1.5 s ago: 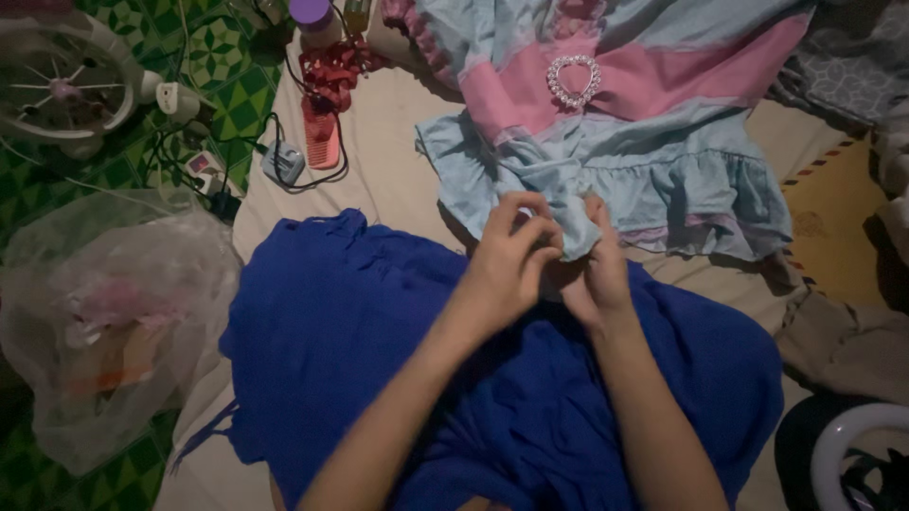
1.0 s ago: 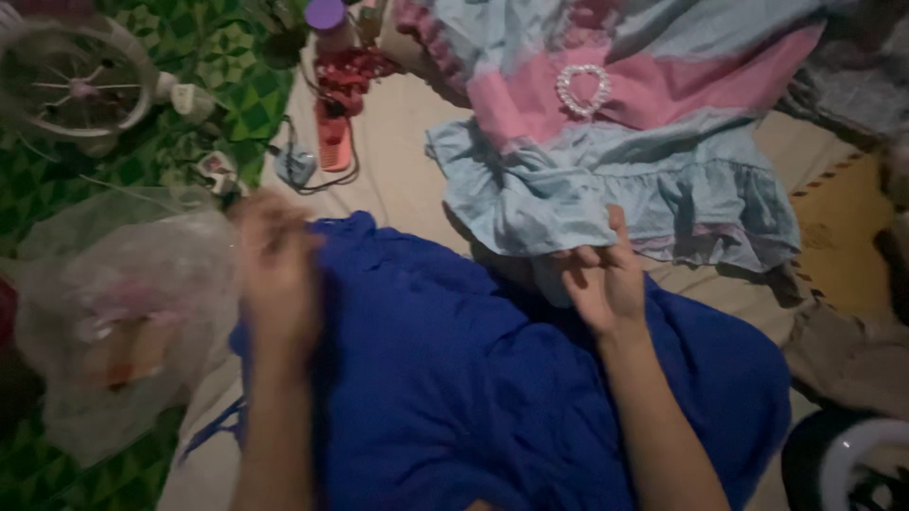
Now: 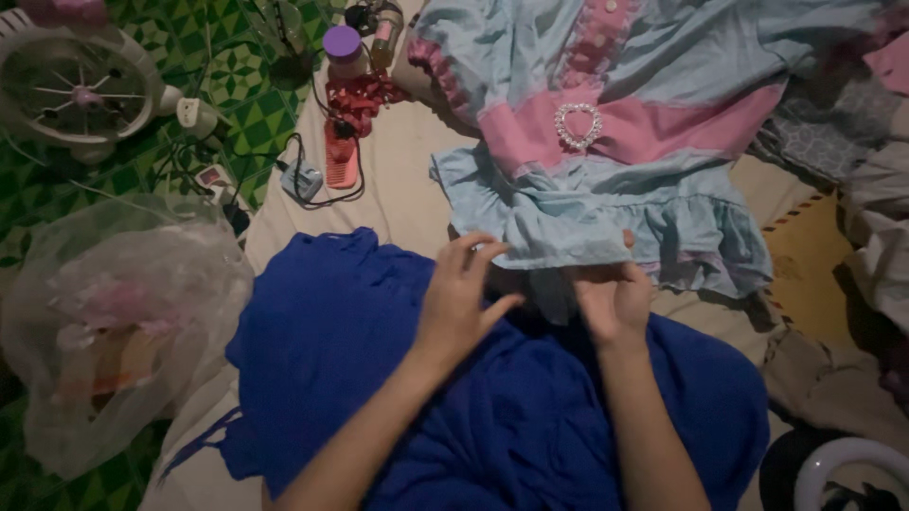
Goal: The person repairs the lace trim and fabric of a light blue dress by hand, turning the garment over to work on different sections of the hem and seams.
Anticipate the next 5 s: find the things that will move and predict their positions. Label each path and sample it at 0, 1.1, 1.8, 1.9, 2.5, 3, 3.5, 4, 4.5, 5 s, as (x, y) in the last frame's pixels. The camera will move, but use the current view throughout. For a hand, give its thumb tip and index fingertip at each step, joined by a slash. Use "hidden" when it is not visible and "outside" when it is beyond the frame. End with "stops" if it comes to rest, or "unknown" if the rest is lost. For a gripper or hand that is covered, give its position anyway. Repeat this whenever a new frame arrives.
left hand: (513, 301)/(500, 251) (493, 254)/(489, 245) (514, 256)/(508, 236) (512, 252)/(507, 237) (375, 211)/(388, 194) (117, 321)/(114, 294) (489, 247)/(489, 217) (520, 258)/(518, 239) (524, 267)/(514, 244) (531, 265)/(523, 250)
right hand: (617, 251)/(623, 231) (560, 259)/(562, 233) (570, 237)/(560, 250) (565, 241)/(547, 243) (571, 239)/(557, 237) (571, 233)/(571, 244) (578, 237)/(574, 239) (559, 254)/(557, 251) (545, 264)/(544, 260) (552, 259)/(548, 255)

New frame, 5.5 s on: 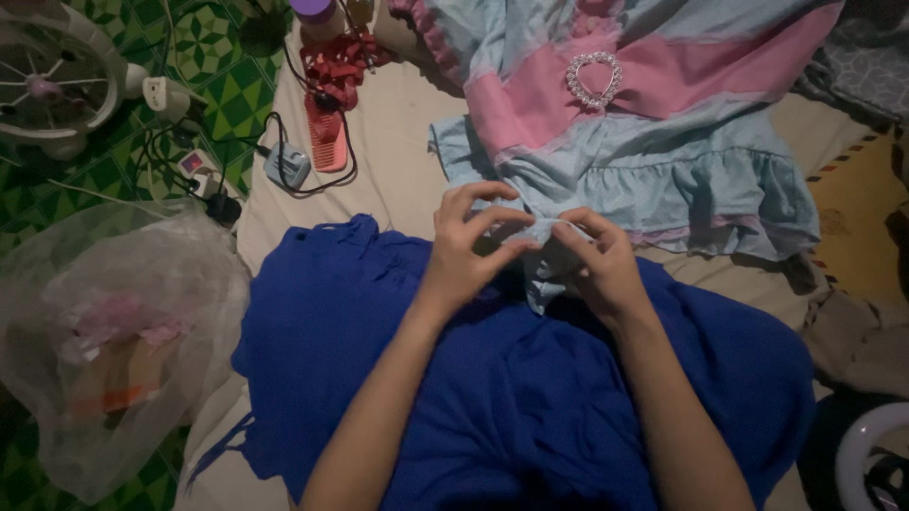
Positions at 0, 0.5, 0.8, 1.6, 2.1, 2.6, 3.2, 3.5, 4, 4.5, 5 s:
left hand: (527, 247)/(522, 225) (511, 225)/(511, 219) (491, 233)/(507, 215) (120, 333)/(101, 314) (415, 270)/(409, 234) (464, 223)/(466, 222) (545, 241)/(539, 224) (547, 240)/(544, 224) (507, 227)/(518, 221) (427, 192)/(429, 192) (205, 247)/(206, 238)
right hand: (561, 230)/(556, 225) (561, 232)/(557, 230) (553, 236)/(558, 235) (578, 217)/(580, 213) (561, 238)/(561, 223) (566, 241)/(565, 246) (571, 234)/(581, 234) (565, 237)/(577, 236) (561, 242)/(570, 247) (612, 217)/(623, 222) (591, 206)/(603, 215)

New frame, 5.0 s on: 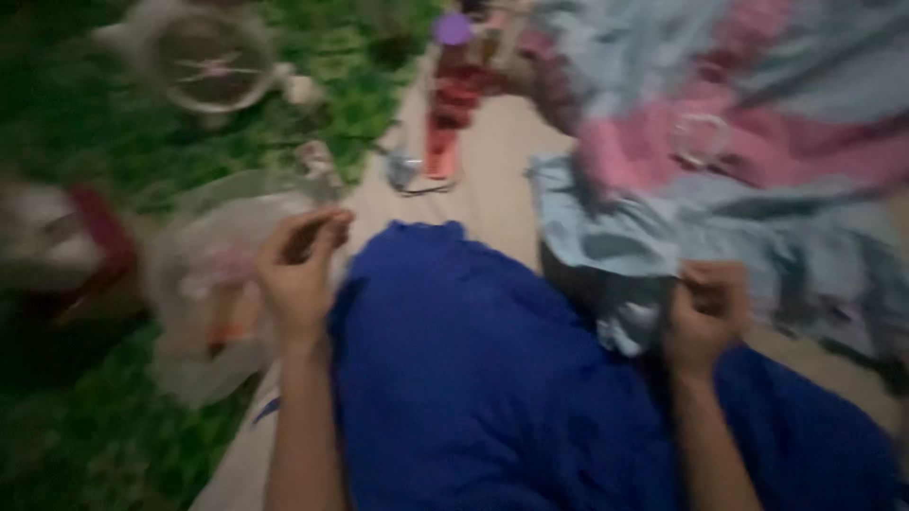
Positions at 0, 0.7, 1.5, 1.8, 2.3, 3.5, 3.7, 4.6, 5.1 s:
light blue dress with pink trim and heart buckle: (730, 160) (741, 175) (740, 163) (747, 167) (742, 172) (744, 175) (739, 176) (773, 187) (765, 194)
left hand: (331, 224)/(334, 217) (435, 252)/(433, 228) (643, 283)/(643, 268) (621, 266)/(623, 254) (596, 270)/(609, 261) (236, 304)/(212, 301) (249, 295)/(226, 291) (580, 272)/(576, 273) (618, 253)/(615, 230)
right hand: (683, 267)/(694, 279) (665, 285)/(670, 272) (651, 275)/(665, 263) (650, 277)/(661, 265) (654, 278)/(655, 269) (681, 281)/(686, 269) (678, 279)/(684, 266) (686, 289)/(680, 283) (673, 280)/(655, 276)

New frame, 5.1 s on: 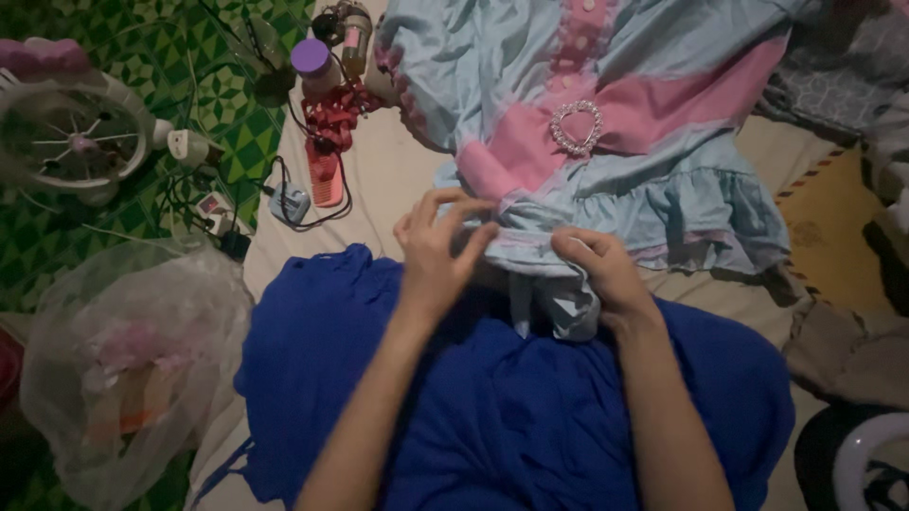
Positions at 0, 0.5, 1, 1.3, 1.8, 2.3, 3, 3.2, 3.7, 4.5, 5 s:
left hand: (493, 233)/(483, 213) (501, 225)/(506, 226) (463, 213)/(467, 217) (468, 219)/(470, 222) (486, 243)/(488, 234) (517, 263)/(537, 251) (476, 250)/(478, 240) (490, 265)/(488, 240) (497, 266)/(504, 252) (460, 252)/(479, 233) (511, 247)/(515, 255)
right hand: (560, 242)/(546, 242) (559, 239)/(546, 246) (558, 240)/(551, 243) (554, 243)/(548, 247) (554, 240)/(545, 243) (552, 247)/(538, 250) (558, 246)/(549, 244) (554, 248)/(541, 240) (529, 263)/(531, 264) (546, 252)/(545, 261) (547, 248)/(545, 256)

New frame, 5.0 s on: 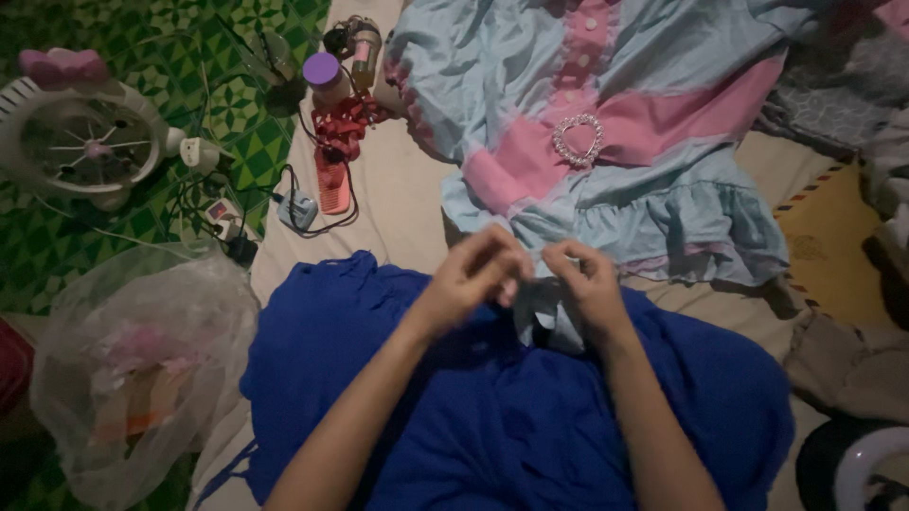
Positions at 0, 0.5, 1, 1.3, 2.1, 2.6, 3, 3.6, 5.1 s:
left hand: (514, 256)/(517, 264) (504, 291)/(520, 286) (299, 199)/(306, 207) (328, 222)/(336, 222) (450, 188)/(463, 204) (484, 223)/(484, 209) (472, 231)/(482, 220) (232, 244)/(226, 234) (507, 287)/(502, 261)
right hand: (550, 258)/(547, 265) (535, 263)/(533, 262) (633, 222)/(625, 233) (609, 225)/(606, 230) (618, 229)/(634, 211) (516, 238)/(518, 240) (533, 226)/(531, 229) (595, 203)/(592, 208) (541, 228)/(539, 195)

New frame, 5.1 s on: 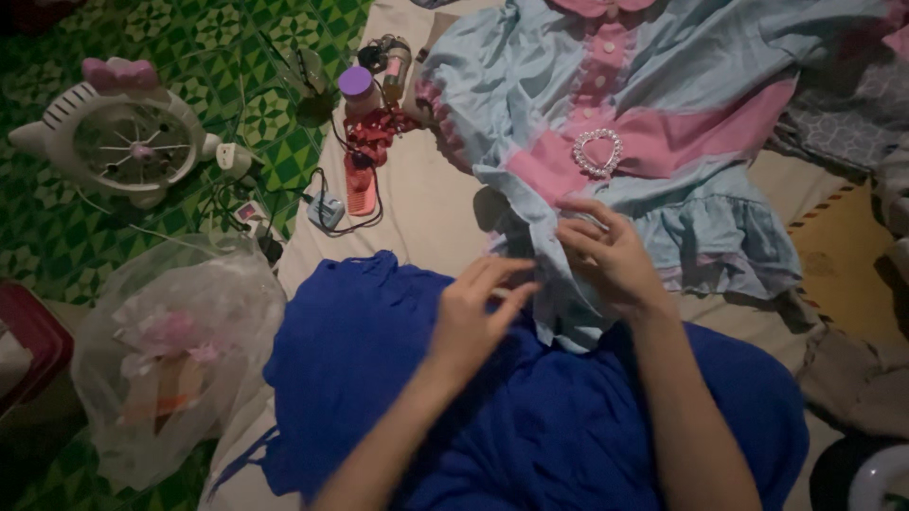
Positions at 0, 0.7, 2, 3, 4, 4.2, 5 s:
left hand: (534, 287)/(530, 263) (527, 268)/(531, 259) (225, 296)/(233, 293) (544, 271)/(534, 259) (526, 250)/(521, 249) (530, 265)/(517, 254) (532, 283)/(549, 259)
right hand: (564, 236)/(563, 206) (548, 242)/(549, 207) (571, 223)/(572, 197) (571, 223)/(569, 200) (545, 264)/(558, 188) (549, 253)/(558, 195) (550, 239)/(548, 212)

